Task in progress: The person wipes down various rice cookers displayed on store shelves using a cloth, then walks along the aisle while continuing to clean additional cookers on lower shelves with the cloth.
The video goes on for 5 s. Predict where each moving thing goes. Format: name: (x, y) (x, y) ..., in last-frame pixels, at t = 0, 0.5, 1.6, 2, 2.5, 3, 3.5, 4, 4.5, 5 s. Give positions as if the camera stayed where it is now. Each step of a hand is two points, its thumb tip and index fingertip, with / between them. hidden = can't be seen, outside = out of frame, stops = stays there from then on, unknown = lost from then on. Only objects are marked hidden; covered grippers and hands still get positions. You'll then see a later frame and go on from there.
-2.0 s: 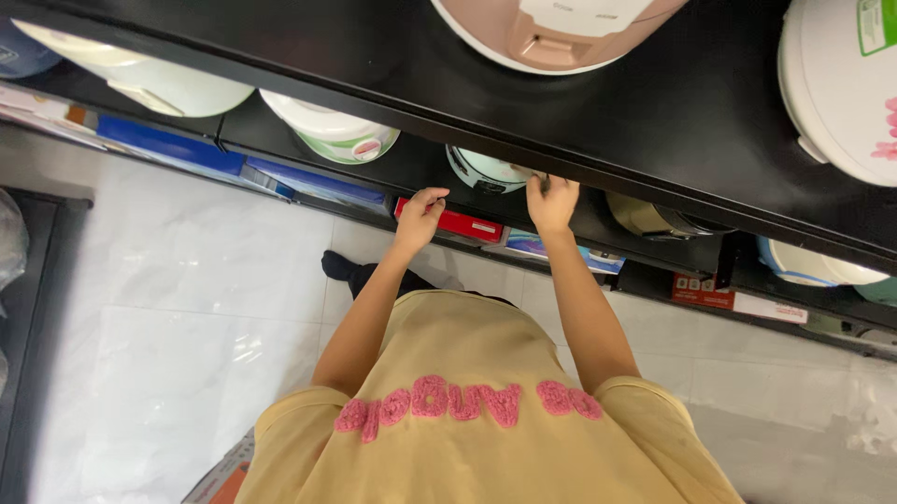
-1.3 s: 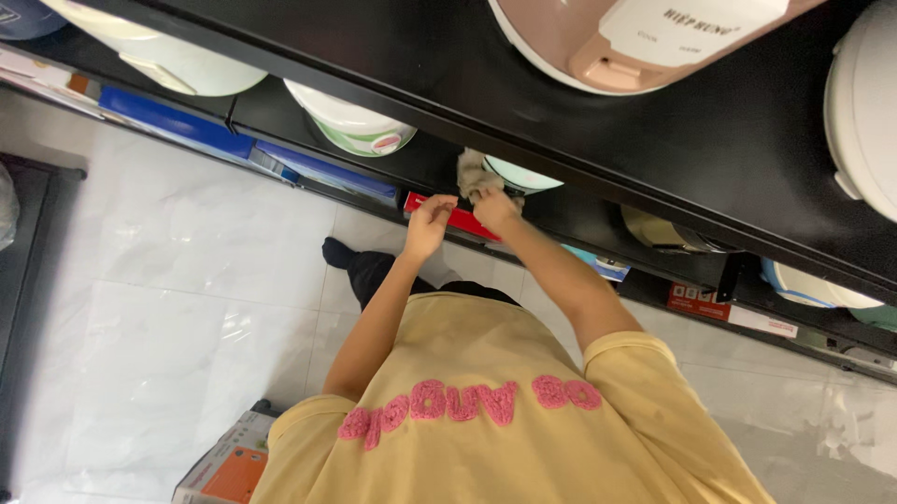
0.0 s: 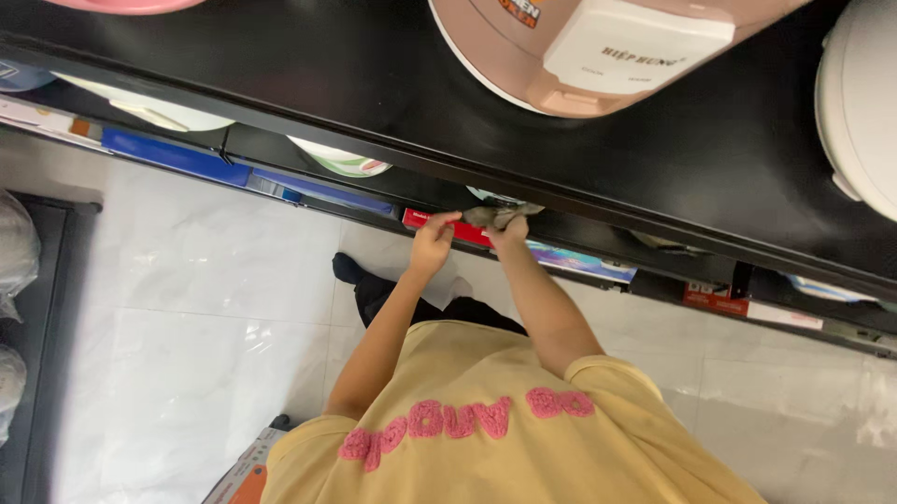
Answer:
grey-brown cloth: (493, 216) (457, 197) (508, 215) (496, 232) (543, 243) (558, 254) (586, 264) (745, 324) (746, 283) (736, 203)
left hand: (451, 228)/(457, 214) (441, 241)/(447, 234) (391, 223)/(403, 214) (457, 204)/(467, 183) (483, 174)/(473, 157) (485, 176)/(476, 141) (482, 190)/(461, 156) (652, 212)/(635, 186) (677, 240)/(670, 218) (665, 273)/(667, 262)
right hand: (523, 195)/(505, 187) (467, 179)/(466, 162) (472, 215)/(476, 200) (510, 231)/(517, 215) (553, 246)/(558, 226) (572, 254)/(573, 237) (613, 265)/(615, 246) (781, 340)/(783, 313) (798, 274)/(788, 259) (717, 205)/(751, 177)

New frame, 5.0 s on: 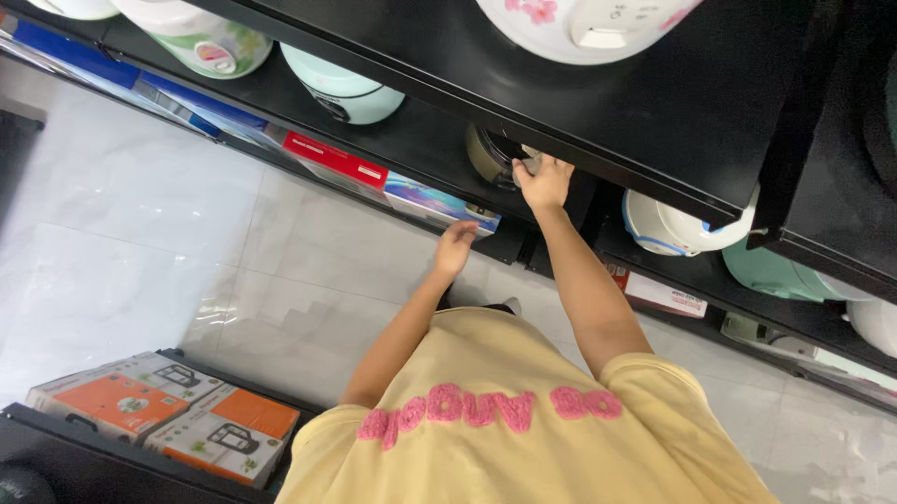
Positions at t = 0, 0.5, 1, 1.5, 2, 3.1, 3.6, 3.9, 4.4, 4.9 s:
grey-brown cloth: (533, 161) (489, 145) (523, 145) (511, 145) (537, 166) (496, 143) (520, 147) (515, 156) (444, 188) (439, 130)
black and gold rice cooker: (502, 155) (502, 155) (502, 155) (509, 149) (497, 151) (478, 152) (489, 149) stops
left hand: (471, 228)/(476, 219) (465, 203)/(470, 197) (465, 179)/(464, 162) (504, 111)/(482, 99) (516, 145)/(476, 139) (463, 113)/(452, 98) (463, 99)/(459, 93) (463, 113)/(442, 103) (435, 144)/(442, 145) (450, 133)/(455, 130)
right hand: (516, 162)/(543, 135) (491, 170)/(481, 144) (531, 146)/(543, 135) (517, 166)/(524, 135) (553, 174)/(554, 156) (474, 140)/(482, 121) (537, 155)/(543, 141) (523, 161)/(537, 140) (443, 199)/(444, 177) (499, 164)/(521, 137)

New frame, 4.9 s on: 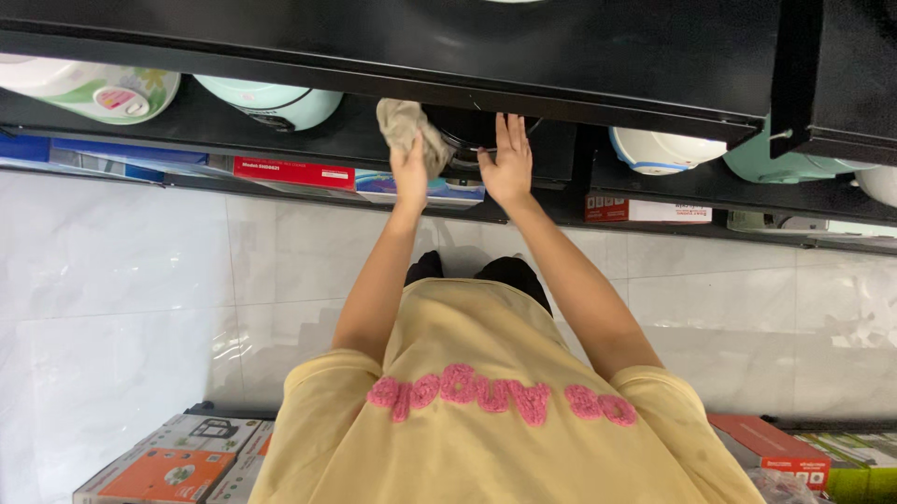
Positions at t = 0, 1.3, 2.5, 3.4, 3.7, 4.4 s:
grey-brown cloth: (408, 132) (438, 179) (464, 139) (517, 145) (484, 152) (483, 143)
black and gold rice cooker: (464, 137) (463, 138) (454, 140) (444, 143) (431, 138) (420, 128)
left hand: (421, 133)/(424, 127) (425, 160)/(437, 159) (427, 120)/(396, 135) (381, 101)/(350, 100) (379, 110)/(355, 110) (434, 145)/(417, 145)
right hand: (484, 152)/(500, 116) (474, 179)/(489, 130) (460, 142)/(466, 118) (523, 119)/(525, 121) (483, 121)/(490, 139) (486, 134)/(485, 131)

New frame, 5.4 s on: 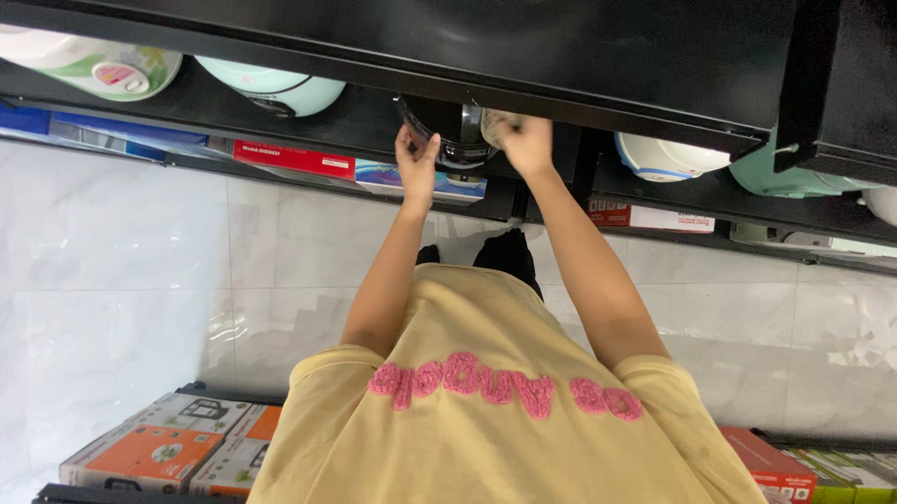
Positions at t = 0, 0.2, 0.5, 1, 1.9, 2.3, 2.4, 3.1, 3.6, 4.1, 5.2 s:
grey-brown cloth: (495, 127) (486, 121) (495, 136) (451, 112) (536, 163) (493, 154) (473, 156) (565, 208) (673, 207) (741, 186) (744, 178)
black and gold rice cooker: (448, 132) (447, 130) (449, 127) (453, 132) (441, 132) (433, 141) (427, 133) (464, 120) stops
left hand: (438, 137)/(408, 124) (435, 136)/(411, 127) (434, 135)/(414, 130) (436, 154)/(422, 137) (450, 166)/(410, 138) (441, 177)/(404, 144) (434, 172)/(401, 138) (474, 182)/(452, 160) (576, 186)/(573, 180) (668, 182)/(648, 143) (675, 201)/(653, 167)
right hand: (500, 123)/(512, 94) (479, 136)/(479, 102) (502, 140)/(493, 129) (442, 115)/(467, 86) (537, 161)/(547, 146) (504, 138)/(499, 137) (481, 148)/(477, 146) (599, 208)/(584, 189) (722, 207)/(705, 197) (800, 157)/(768, 146) (768, 143)/(773, 127)

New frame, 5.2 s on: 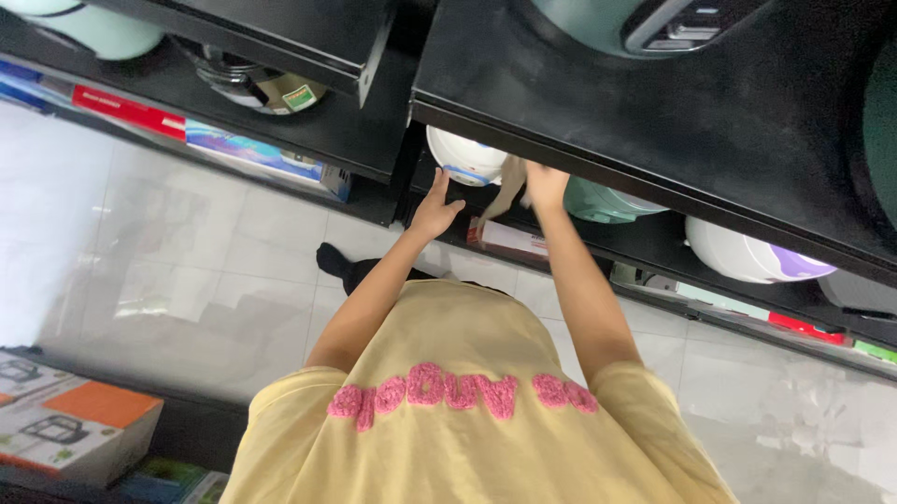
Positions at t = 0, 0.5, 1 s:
grey-brown cloth: (510, 182) (497, 168) (425, 131)
left hand: (462, 203)/(444, 167) (432, 211)/(428, 200) (419, 202)/(422, 193)
right hand: (525, 148)/(534, 134) (495, 177)/(504, 157) (443, 142)/(446, 125)

